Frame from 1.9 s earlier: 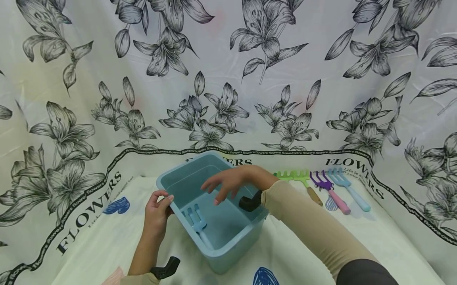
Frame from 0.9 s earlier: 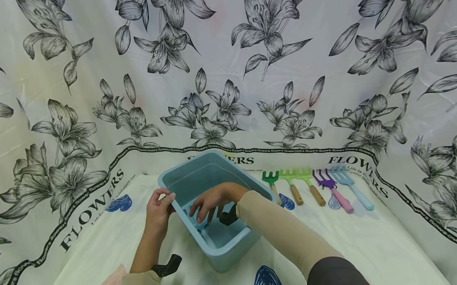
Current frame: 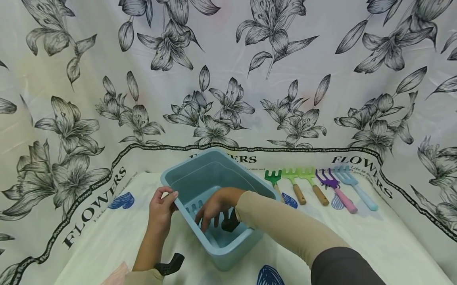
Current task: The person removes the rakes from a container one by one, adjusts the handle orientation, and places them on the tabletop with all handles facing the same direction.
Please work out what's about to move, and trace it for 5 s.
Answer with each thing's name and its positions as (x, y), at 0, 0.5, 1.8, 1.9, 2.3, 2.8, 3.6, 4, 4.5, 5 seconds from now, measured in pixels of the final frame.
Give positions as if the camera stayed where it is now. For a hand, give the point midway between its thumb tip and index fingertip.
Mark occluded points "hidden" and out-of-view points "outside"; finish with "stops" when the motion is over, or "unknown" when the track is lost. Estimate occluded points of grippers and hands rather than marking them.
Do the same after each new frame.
light blue plastic garden fork: (203, 224) (204, 224) (209, 220) (208, 216) (206, 206) (208, 208) (237, 180) (258, 165) (289, 154) (298, 182)
right hand: (193, 231) (195, 234) (195, 225) (193, 219) (198, 207) (209, 192) (242, 168) (273, 158) (304, 155) (309, 183)

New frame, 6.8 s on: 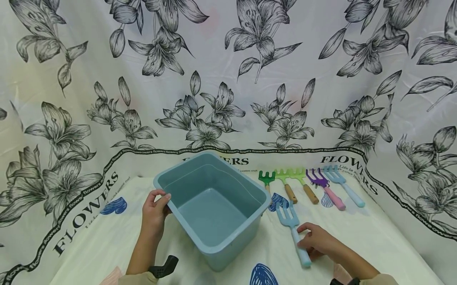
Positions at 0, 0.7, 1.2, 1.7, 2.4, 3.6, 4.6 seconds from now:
right hand: (294, 241) (292, 242) (289, 219) (275, 197) (259, 203) (261, 200) (279, 190)

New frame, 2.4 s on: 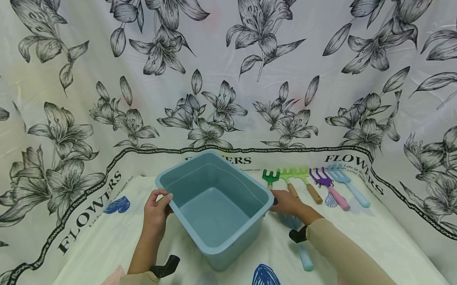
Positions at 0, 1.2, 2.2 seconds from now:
right hand: (261, 203) (263, 200) (282, 190)

